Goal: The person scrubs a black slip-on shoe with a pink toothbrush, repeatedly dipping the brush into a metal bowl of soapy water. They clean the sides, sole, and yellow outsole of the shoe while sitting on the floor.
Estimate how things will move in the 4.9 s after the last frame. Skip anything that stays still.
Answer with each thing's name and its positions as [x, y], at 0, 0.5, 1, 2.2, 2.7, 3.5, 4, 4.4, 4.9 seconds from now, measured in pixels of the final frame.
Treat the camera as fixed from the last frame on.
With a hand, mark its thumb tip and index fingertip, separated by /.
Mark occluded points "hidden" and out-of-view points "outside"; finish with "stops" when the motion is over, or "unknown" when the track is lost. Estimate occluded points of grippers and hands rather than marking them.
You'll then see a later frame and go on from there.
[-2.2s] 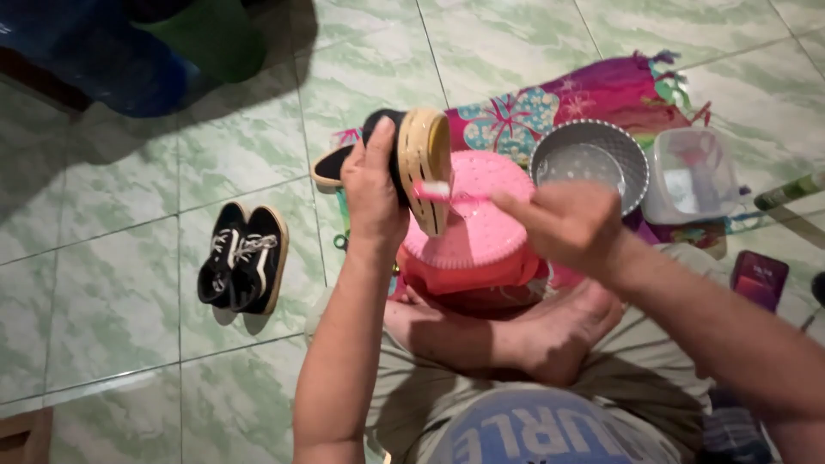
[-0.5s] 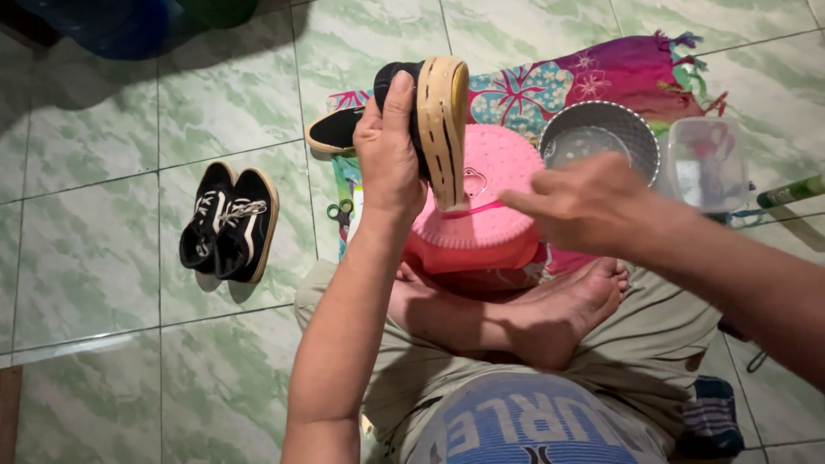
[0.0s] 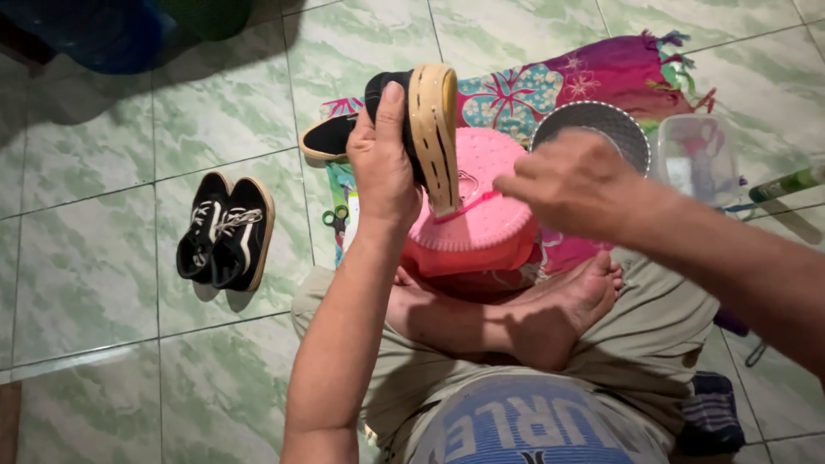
black slip-on shoe with tan sole: [423, 131] [434, 124] [425, 126] [443, 155] [446, 183] [403, 202] [404, 207] [410, 200] [395, 191]
pink toothbrush: [472, 205] [492, 155] [487, 149] [503, 83] [490, 131] [447, 188] [466, 171] [464, 188] [446, 196]
left hand: [392, 91]/[406, 87] [394, 94]/[410, 88] [386, 97]/[400, 85] [417, 121]/[432, 111] [428, 159]/[441, 139] [356, 202]/[390, 179] [351, 213]/[387, 190] [360, 207]/[400, 186] [349, 198]/[358, 171]
right hand: [512, 177]/[506, 177] [565, 94]/[575, 136] [531, 99]/[551, 129] [570, 48]/[560, 54] [538, 105]/[523, 108] [473, 177]/[463, 178] [494, 176]/[487, 174] [492, 213]/[479, 209] [479, 226]/[468, 213]

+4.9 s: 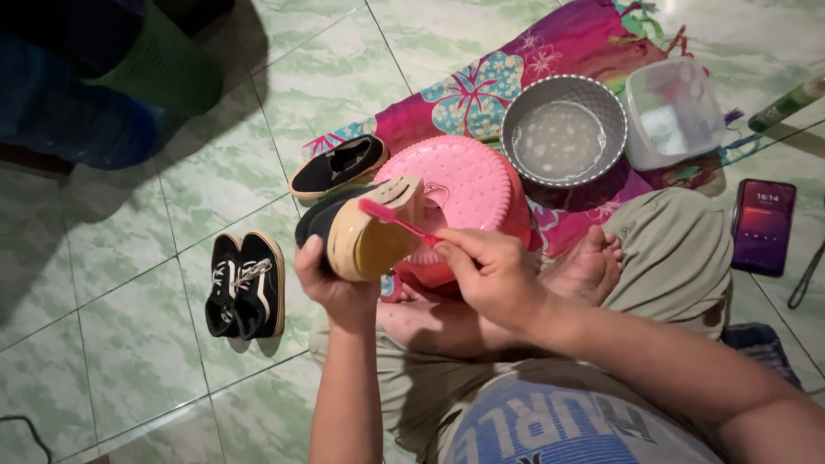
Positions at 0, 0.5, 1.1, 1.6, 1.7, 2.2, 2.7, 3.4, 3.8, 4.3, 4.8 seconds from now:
black slip-on shoe with tan sole: [361, 228] [375, 180] [388, 157] [421, 194] [422, 195] [423, 195] [421, 196] [422, 212] stops
pink toothbrush: [402, 224] [416, 187] [426, 155] [446, 241] [444, 210] [449, 215] [449, 225] [458, 167] [474, 146] [488, 151] [451, 218]
left hand: [318, 246]/[321, 219] [341, 160]/[348, 187] [348, 147]/[371, 171] [390, 141]/[403, 159] [393, 143]/[405, 159] [403, 139]/[412, 152] [453, 272]/[404, 239] [422, 284]/[409, 260] [421, 287]/[412, 263] [417, 287]/[406, 263] [422, 285]/[414, 262]
right hand: [440, 245]/[427, 235] [462, 179]/[463, 182] [474, 159]/[469, 150] [482, 229]/[472, 226] [480, 207]/[473, 205] [482, 210]/[475, 207] [479, 223]/[472, 218] [485, 176]/[483, 176] [503, 150]/[499, 146] [509, 153]/[505, 159] [484, 222]/[479, 219]

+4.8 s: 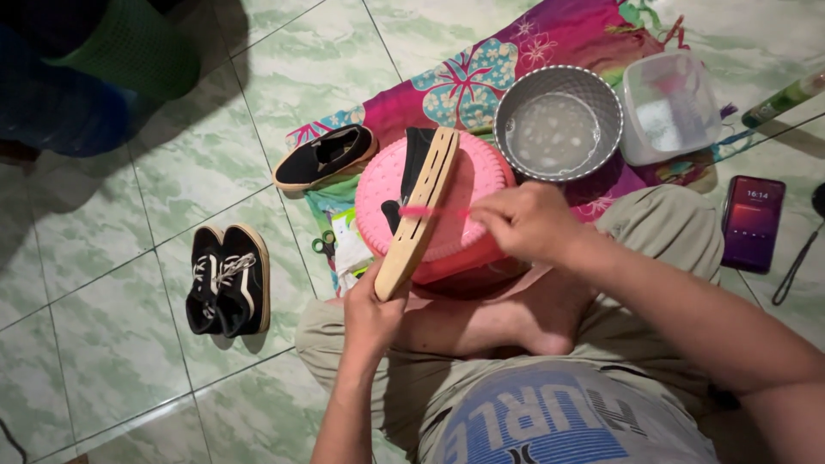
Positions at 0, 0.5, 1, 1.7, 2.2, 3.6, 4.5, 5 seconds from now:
pink toothbrush: [441, 213] [437, 244] [469, 199] [470, 137] [478, 136] [448, 216] [476, 141] [468, 173]
right hand: [475, 217]/[469, 214] [471, 250]/[464, 245] [500, 206]/[493, 203] [498, 147]/[492, 154] [507, 147]/[504, 151] [480, 219]/[478, 222] [507, 155]/[501, 157] [498, 185]/[498, 186]

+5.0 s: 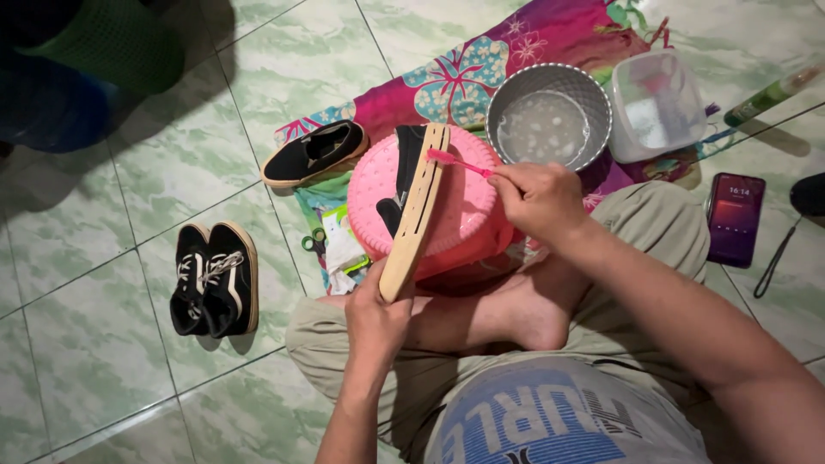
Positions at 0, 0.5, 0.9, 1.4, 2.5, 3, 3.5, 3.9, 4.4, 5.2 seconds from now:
black slip-on shoe with tan sole: [412, 206] [410, 201] [423, 202] [407, 199] [391, 178] [391, 179] [392, 183] [378, 174] [384, 169] [387, 166]
pink toothbrush: [463, 165] [448, 229] [441, 228] [491, 103] [578, 133] [589, 153] [418, 206] [389, 202] [387, 195] [392, 185]
left hand: [410, 280]/[398, 257] [395, 277]/[360, 248] [383, 252]/[315, 237] [376, 253]/[319, 221] [307, 185]/[294, 169] [307, 186]/[301, 171] [320, 187]/[306, 177] [315, 190]/[301, 185] [317, 185]/[305, 181] [314, 186]/[302, 178]
right hand: [492, 177]/[492, 178] [477, 220]/[476, 217] [470, 236]/[461, 228] [491, 144]/[487, 124] [601, 158]/[591, 142] [616, 177]/[604, 158] [473, 234]/[438, 220] [450, 241]/[414, 222] [449, 232]/[413, 215] [453, 224]/[414, 207]

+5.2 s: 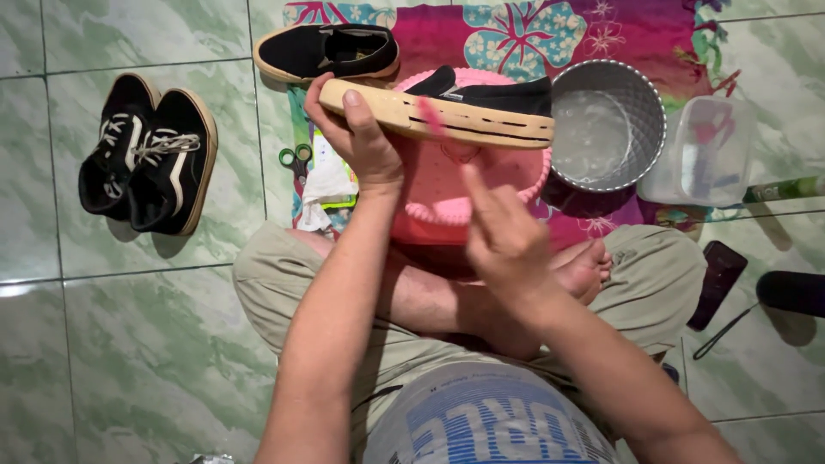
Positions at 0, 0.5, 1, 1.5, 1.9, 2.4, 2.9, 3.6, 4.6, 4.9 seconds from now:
pink toothbrush: [446, 135] [494, 159] [543, 166] [570, 162] [528, 134] [504, 154] [521, 162] [465, 156] [461, 141] [426, 126]
left hand: [349, 98]/[331, 80] [347, 96]/[330, 79] [347, 96]/[333, 77] [356, 94]/[332, 78] [356, 91]/[333, 72] [365, 87]/[343, 67] [348, 101]/[335, 77] [351, 104]/[335, 78] [352, 104]/[340, 84] [354, 97]/[346, 79]
right hand: [492, 207]/[470, 174] [524, 226]/[515, 192] [561, 216]/[561, 194] [579, 213]/[583, 186] [544, 197]/[546, 166] [519, 214]/[520, 190] [565, 230]/[546, 187] [535, 232]/[495, 178] [533, 215]/[495, 165] [497, 194]/[460, 153]

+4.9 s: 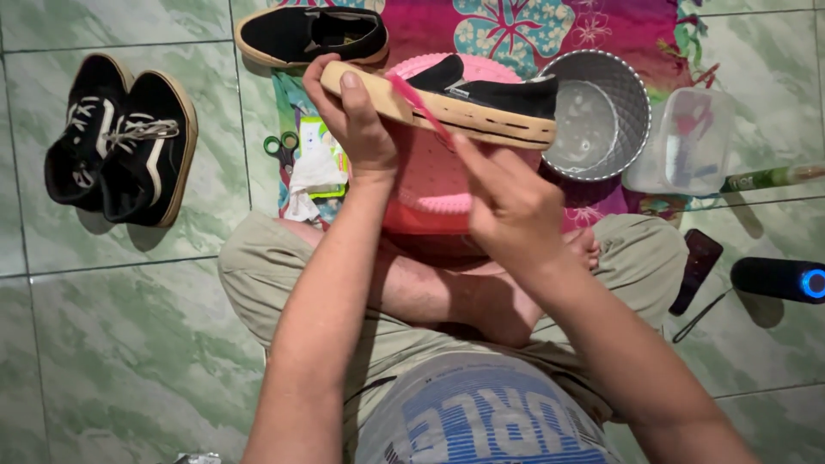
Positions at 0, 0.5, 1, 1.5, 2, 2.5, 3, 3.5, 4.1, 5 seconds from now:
pink toothbrush: [423, 110] [455, 146] [504, 160] [548, 153] [541, 136] [556, 141] [545, 149] [548, 152] [547, 161] [518, 150]
left hand: [348, 79]/[338, 61] [343, 78]/[335, 62] [329, 76]/[326, 59] [322, 70]/[320, 55] [335, 63]/[337, 44] [350, 58]/[353, 37] [347, 58]/[348, 39] [349, 55]/[352, 34] [356, 52]/[354, 34] [349, 57]/[349, 37]
right hand: [493, 181]/[457, 138] [507, 208]/[487, 175] [540, 213]/[532, 183] [587, 218]/[580, 178] [575, 195]/[569, 163] [562, 189]/[572, 163] [549, 199]/[557, 173] [551, 201]/[561, 174] [551, 202]/[557, 179] [526, 199]/[536, 174]

